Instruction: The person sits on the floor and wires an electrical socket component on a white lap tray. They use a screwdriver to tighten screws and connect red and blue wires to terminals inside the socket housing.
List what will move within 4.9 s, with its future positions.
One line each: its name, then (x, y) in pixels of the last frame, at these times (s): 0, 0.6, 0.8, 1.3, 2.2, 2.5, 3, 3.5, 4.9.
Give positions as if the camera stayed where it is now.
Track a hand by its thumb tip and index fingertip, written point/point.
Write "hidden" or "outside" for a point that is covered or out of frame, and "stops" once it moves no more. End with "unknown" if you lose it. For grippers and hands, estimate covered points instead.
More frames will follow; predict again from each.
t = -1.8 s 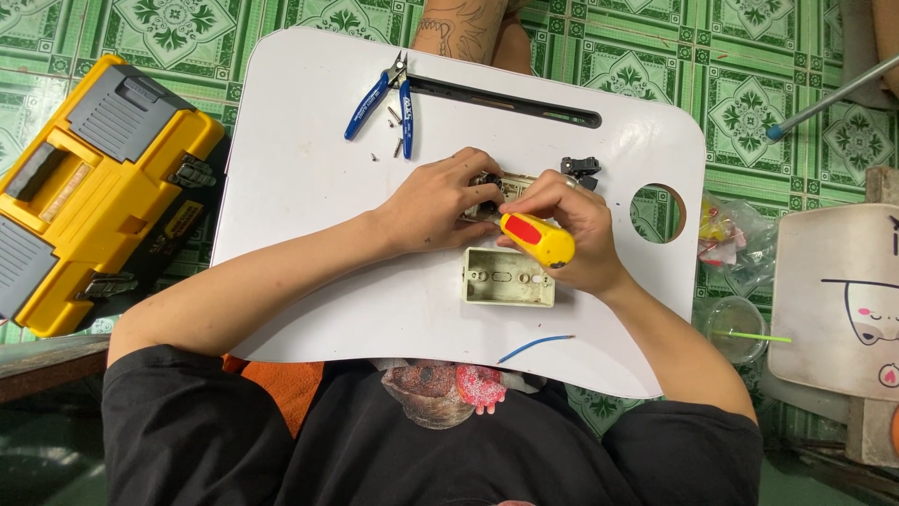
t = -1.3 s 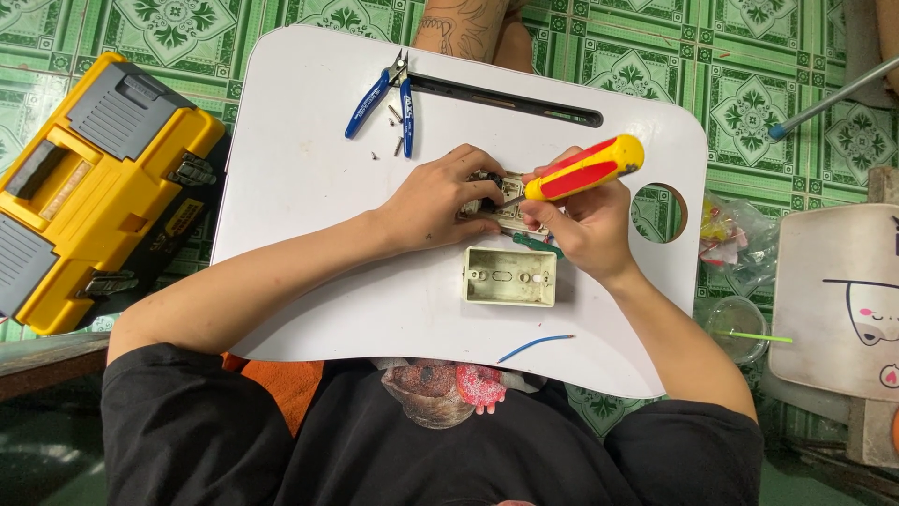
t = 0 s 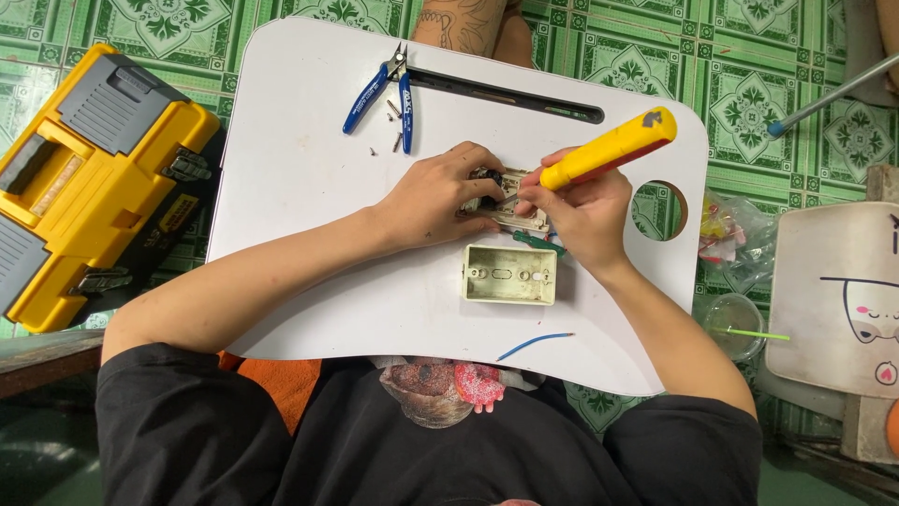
large yellow and red screwdriver: (593, 157) (694, 100) (679, 95) (643, 108) (635, 109) (633, 108) (614, 101) (622, 110) (623, 116)
right hand: (524, 190)/(540, 170) (669, 102)/(665, 88) (660, 93)/(653, 85) (661, 90)/(675, 82) (634, 107)/(642, 95) (622, 105)/(626, 105) (596, 120)/(603, 113) (605, 109)/(635, 139) (516, 247)/(531, 235)

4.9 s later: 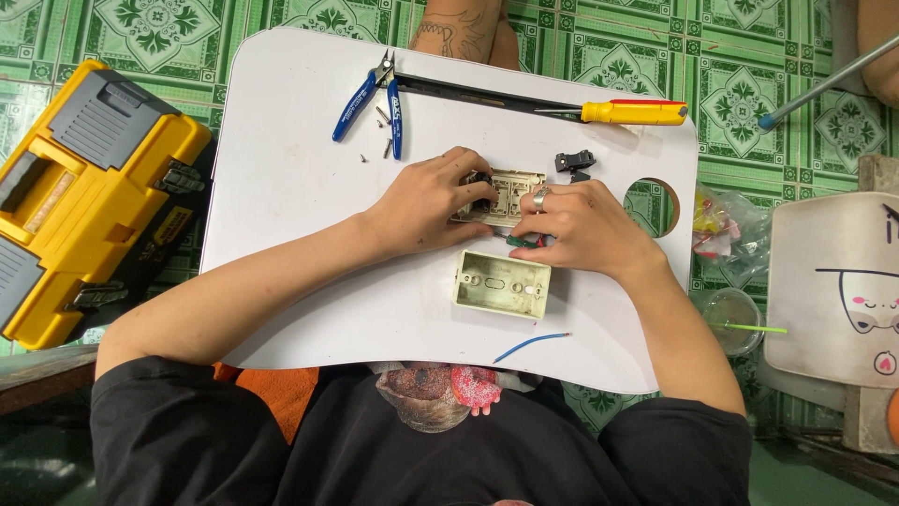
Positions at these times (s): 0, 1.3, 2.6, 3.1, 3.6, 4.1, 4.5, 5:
small green screwdriver: (523, 242) (539, 189) (543, 243) (547, 241) (544, 248) (523, 244) (535, 231) (559, 211)
short red wire: (538, 243) (538, 243) (528, 243) (500, 221) (488, 222) (482, 215) (489, 213) (498, 210)
left hand: (487, 228)/(485, 199) (491, 224)/(497, 187) (486, 231)/(499, 180) (485, 232)/(504, 180) (483, 231)/(502, 185) (483, 238)/(493, 196) (490, 210)/(487, 199) (485, 209)/(485, 204)
right hand: (510, 248)/(524, 236) (521, 197)/(529, 182) (539, 249)/(544, 247) (511, 216)/(507, 225) (504, 218)/(504, 233) (491, 216)/(494, 225) (497, 207)/(493, 211) (504, 218)/(523, 179)

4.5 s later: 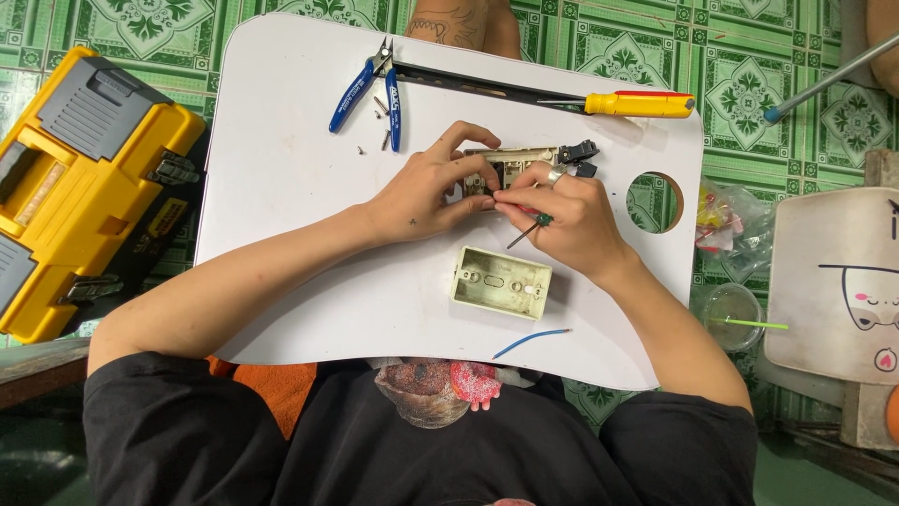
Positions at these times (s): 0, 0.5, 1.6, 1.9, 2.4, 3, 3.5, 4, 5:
small green screwdriver: (539, 222) (565, 202) (553, 192) (552, 191) (551, 194) (544, 191) stops
short red wire: (495, 203) (505, 200) (519, 186) (519, 182) (519, 184) (516, 181) stops
left hand: (494, 200)/(490, 189) (488, 199)/(489, 194) (491, 195)/(502, 163) (493, 195)/(505, 163) (487, 181)/(492, 177) stops
right hand: (501, 197)/(497, 201) (508, 208)/(528, 168) (533, 190)/(530, 186) (531, 188)/(531, 184) (531, 190)/(531, 185) (527, 186)/(528, 181) stops

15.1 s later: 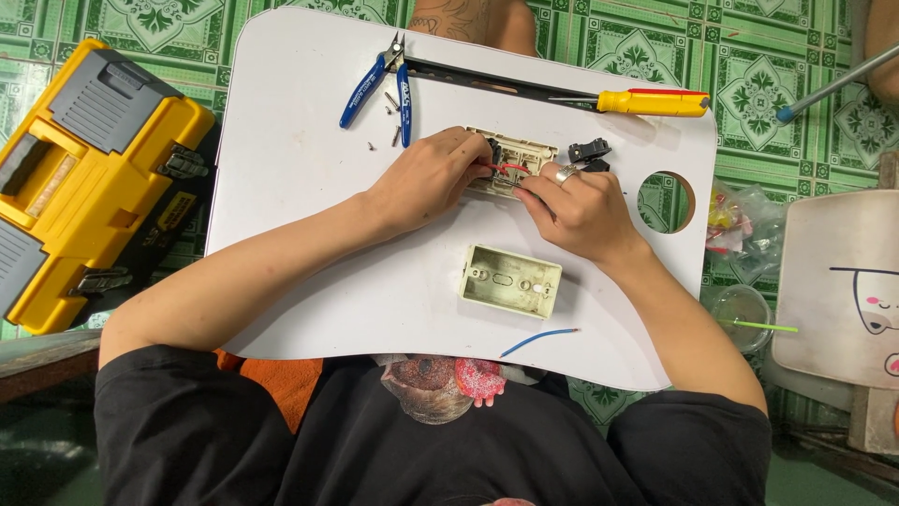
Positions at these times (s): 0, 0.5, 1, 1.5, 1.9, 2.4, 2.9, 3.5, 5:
small green screwdriver: (531, 187) (551, 193) (621, 177) (579, 209) (567, 189) (579, 195) (582, 201) (550, 192) (546, 206)
cream socket plate with black module: (507, 164) (508, 165) (514, 167) (501, 182) (499, 180) (508, 190) (509, 191) (500, 210) (494, 213)
short red wire: (510, 167) (511, 169) (515, 171) (492, 173) (495, 181) (496, 208) (495, 212) stops
short bent blue wire: hidden hidden (579, 221) (571, 229) (564, 191) (530, 184) (532, 182) (508, 183) (511, 190)
left hand: (485, 164)/(481, 164) (490, 167)/(484, 166) (490, 171)/(489, 166) (473, 179)/(490, 156) (484, 181)/(490, 150) (496, 190)/(503, 170) (500, 191)/(504, 174) (494, 184)/(502, 169) (491, 184)/(486, 180)
right hand: (524, 185)/(528, 191) (522, 187)/(528, 191) (599, 178)/(598, 175) (562, 228)/(572, 219) (546, 183)/(544, 191) (533, 189)/(534, 193) (536, 187)/(533, 189) (516, 183)/(509, 184) (526, 201)/(521, 199)

